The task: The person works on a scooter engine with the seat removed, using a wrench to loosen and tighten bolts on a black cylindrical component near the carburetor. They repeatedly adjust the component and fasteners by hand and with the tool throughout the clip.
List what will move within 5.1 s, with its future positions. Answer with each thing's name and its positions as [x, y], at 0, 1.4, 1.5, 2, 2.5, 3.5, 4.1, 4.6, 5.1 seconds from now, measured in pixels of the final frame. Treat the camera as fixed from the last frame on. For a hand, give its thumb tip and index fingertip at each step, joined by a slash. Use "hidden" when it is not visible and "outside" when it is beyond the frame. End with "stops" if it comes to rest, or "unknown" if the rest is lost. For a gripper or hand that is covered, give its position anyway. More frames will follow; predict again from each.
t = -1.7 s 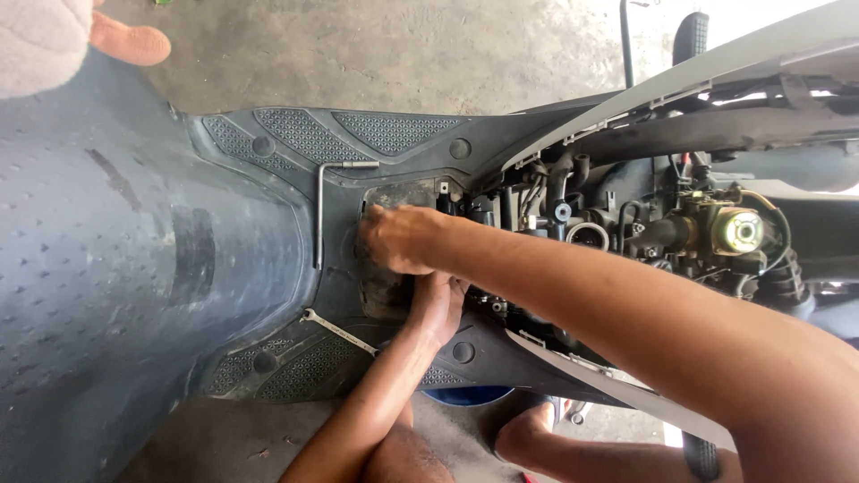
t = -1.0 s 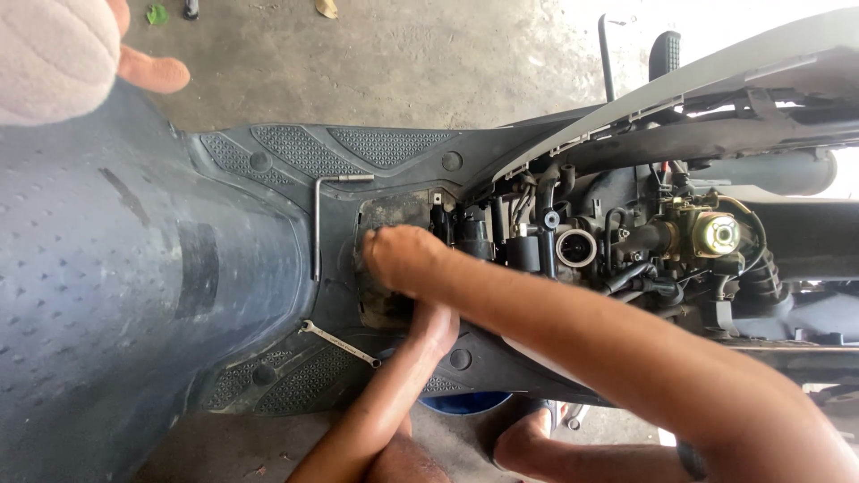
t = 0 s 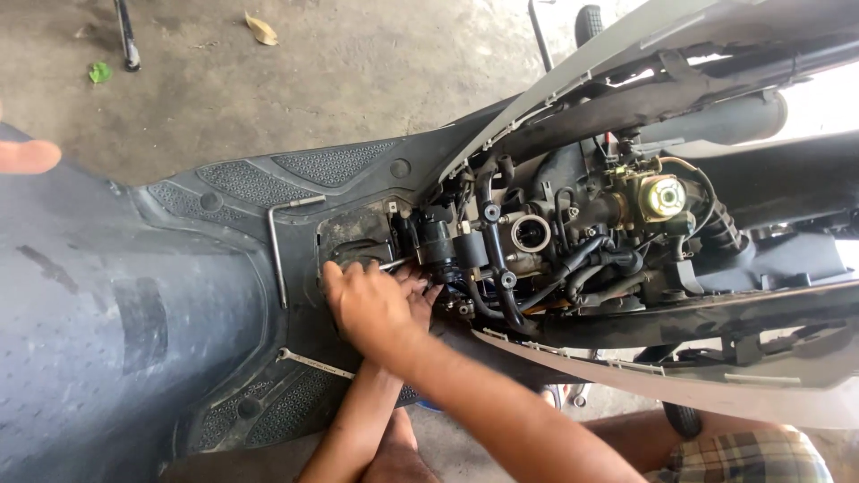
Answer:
L-shaped metal socket wrench: [392, 266] [396, 271] [395, 272] [401, 265] [384, 267] [342, 272] stops
left hand: [412, 282]/[408, 270] [409, 274]/[418, 269] [409, 274]/[417, 269] [408, 271]/[420, 268] [388, 314]/[387, 298] [335, 272]/[331, 276] [348, 306]/[333, 273] [346, 280]/[329, 284] [342, 276]/[328, 287]
right hand: [344, 285]/[344, 275] [342, 296]/[347, 279] [342, 304]/[347, 282] [351, 314]/[354, 294] [348, 288]/[355, 286] [365, 281]/[360, 262] [361, 287]/[360, 275] stops

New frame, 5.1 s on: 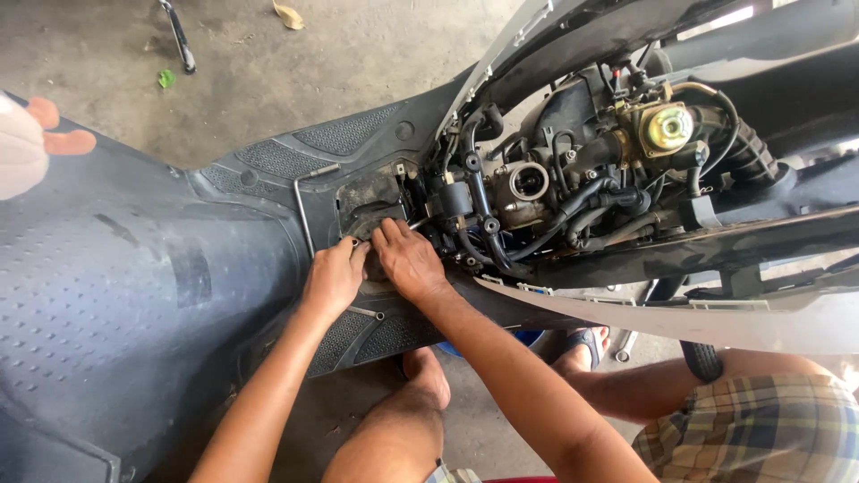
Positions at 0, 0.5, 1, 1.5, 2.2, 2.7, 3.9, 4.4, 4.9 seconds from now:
L-shaped metal socket wrench: [365, 241] [362, 245] [360, 235] [398, 214] [415, 236] [427, 241] hidden hidden hidden
left hand: [365, 243]/[355, 254] [353, 234]/[360, 253] [347, 224]/[363, 227] [401, 247]/[399, 213] [408, 214]/[409, 191] [423, 220]/[408, 182] [433, 215]/[427, 207] [420, 216]/[412, 184] [411, 222]/[402, 193]
right hand: [381, 249]/[382, 243] [376, 250]/[376, 242] [415, 265]/[395, 235] [406, 203]/[423, 204] [445, 273]/[453, 267] [451, 274]/[457, 269] [427, 237]/[429, 225] [410, 188]/[412, 182] [411, 167]/[406, 163]

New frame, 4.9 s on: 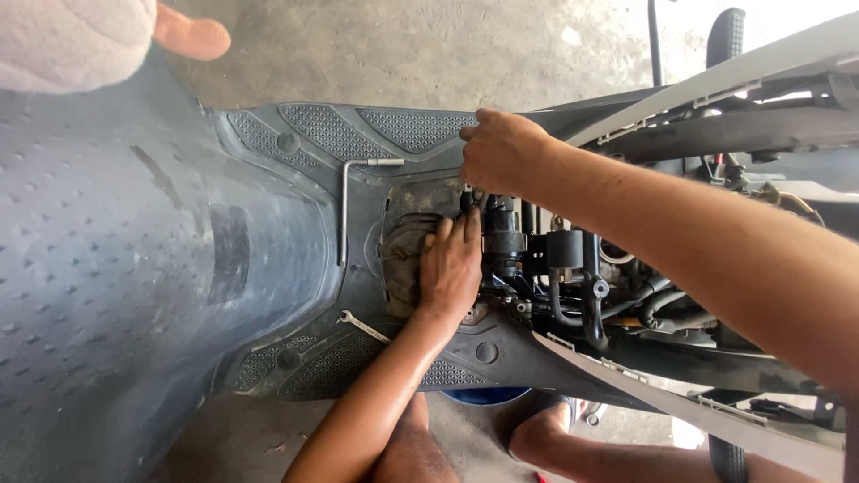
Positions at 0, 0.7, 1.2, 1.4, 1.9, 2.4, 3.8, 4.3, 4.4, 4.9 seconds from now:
L-shaped metal socket wrench: hidden [478, 209] [478, 257] [482, 264] hidden hidden [482, 268] stops
left hand: [469, 242]/[469, 206] [458, 235]/[463, 205] [469, 228]/[476, 211] [474, 230]/[484, 187] [474, 234]/[487, 186] [470, 235]/[479, 185] [464, 236]/[485, 186] [470, 238]/[489, 188] [478, 232]/[490, 188] [476, 246]/[491, 196]
right hand: [502, 185]/[494, 178] [490, 194]/[497, 183] [506, 309]/[514, 296] [509, 305]/[514, 290] [509, 284]/[516, 285] [500, 195]/[511, 191] [507, 314]/[501, 285] [515, 311]/[520, 298] [521, 297]/[527, 291] [510, 312]/[509, 286]

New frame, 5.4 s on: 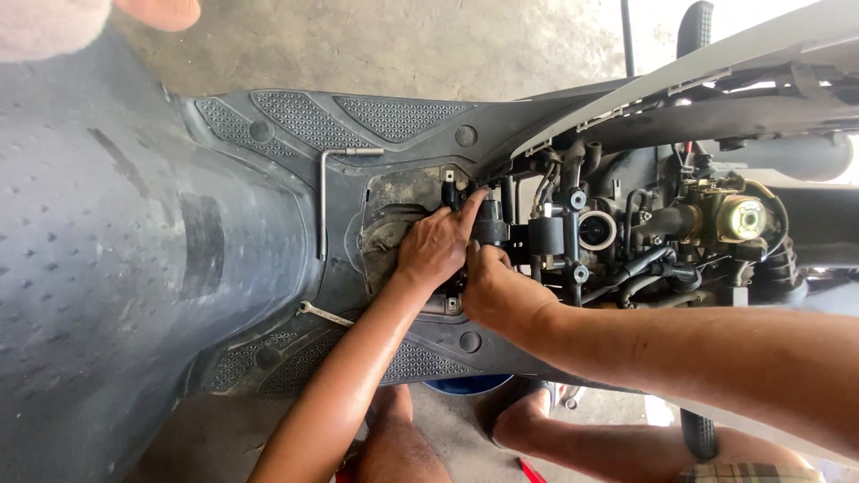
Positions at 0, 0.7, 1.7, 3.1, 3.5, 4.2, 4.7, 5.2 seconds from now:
L-shaped metal socket wrench: hidden hidden [464, 197] [638, 140] [591, 219] [591, 205] [590, 190] [392, 209]
left hand: [474, 224]/[478, 182] [462, 224]/[486, 183] [452, 239]/[461, 177] [460, 228]/[482, 190] [460, 232]/[481, 194] [450, 240]/[468, 189] [470, 274]/[456, 237] [478, 282]/[472, 229]
right hand: [497, 280]/[508, 274] [490, 269]/[499, 268] [481, 183]/[491, 172] [631, 147]/[634, 160] [607, 255]/[602, 242] [605, 257]/[596, 244] [592, 208]/[575, 190] [368, 170]/[366, 164]

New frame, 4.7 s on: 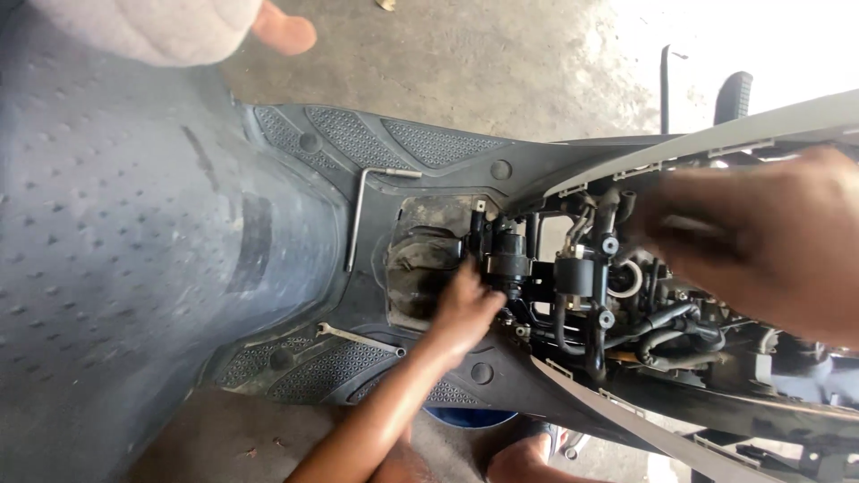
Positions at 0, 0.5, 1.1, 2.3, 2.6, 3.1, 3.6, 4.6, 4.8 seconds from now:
L-shaped metal socket wrench: [642, 235] [446, 228] [407, 252] [481, 258] [473, 262] [468, 264] [452, 260] [417, 253] [417, 258]
left hand: [495, 299]/[484, 260] [503, 308]/[502, 255] [501, 303]/[497, 266] [478, 285]/[484, 265] [473, 282]/[482, 262] [483, 283]/[488, 266] [488, 275]/[496, 264] stops
right hand: [642, 253]/[625, 233] [430, 190]/[426, 183] [414, 233]/[411, 233] [403, 251]/[420, 243] [399, 258]/[416, 248] [405, 263]/[413, 251] [408, 260]/[405, 249] [422, 252]/[427, 235] [417, 267]/[425, 235]

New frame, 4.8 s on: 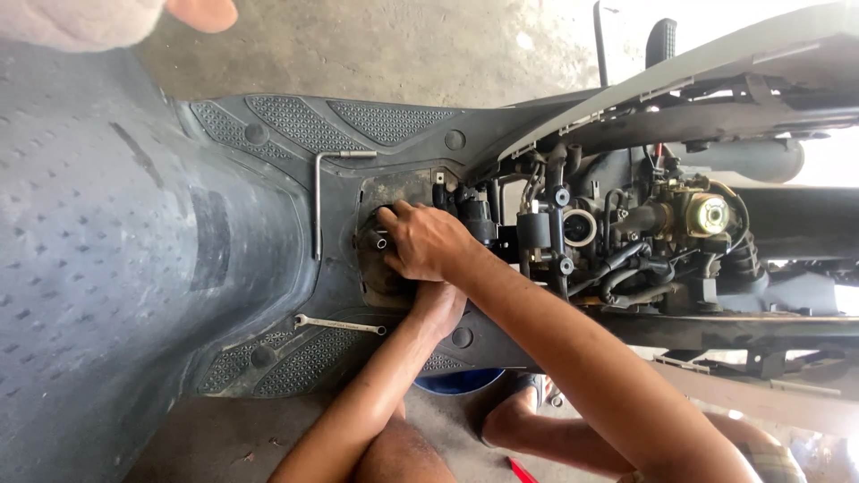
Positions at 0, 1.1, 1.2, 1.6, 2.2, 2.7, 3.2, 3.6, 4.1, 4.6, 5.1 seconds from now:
L-shaped metal socket wrench: [383, 241] [440, 228] [443, 230] [424, 231] [395, 232] [371, 233] [447, 231] [447, 231] [435, 235] [447, 230] [446, 229]
left hand: [456, 250]/[465, 237] [468, 257]/[459, 237] [469, 256]/[460, 236] [462, 251]/[469, 248] [464, 249]/[475, 253] [469, 254]/[471, 254] [467, 257]/[466, 253] [461, 256]/[472, 251] [461, 253]/[454, 238] [460, 250]/[467, 251] [457, 255]/[471, 252]
right hand: [383, 250]/[387, 217] [376, 221]/[385, 206] [381, 219]/[387, 205] [370, 228]/[372, 220] [379, 258]/[372, 241] [368, 223]/[378, 217] [386, 248]/[381, 231] [385, 253]/[387, 239] [383, 247]/[381, 236] [381, 263]/[379, 247] [377, 230]/[388, 225]

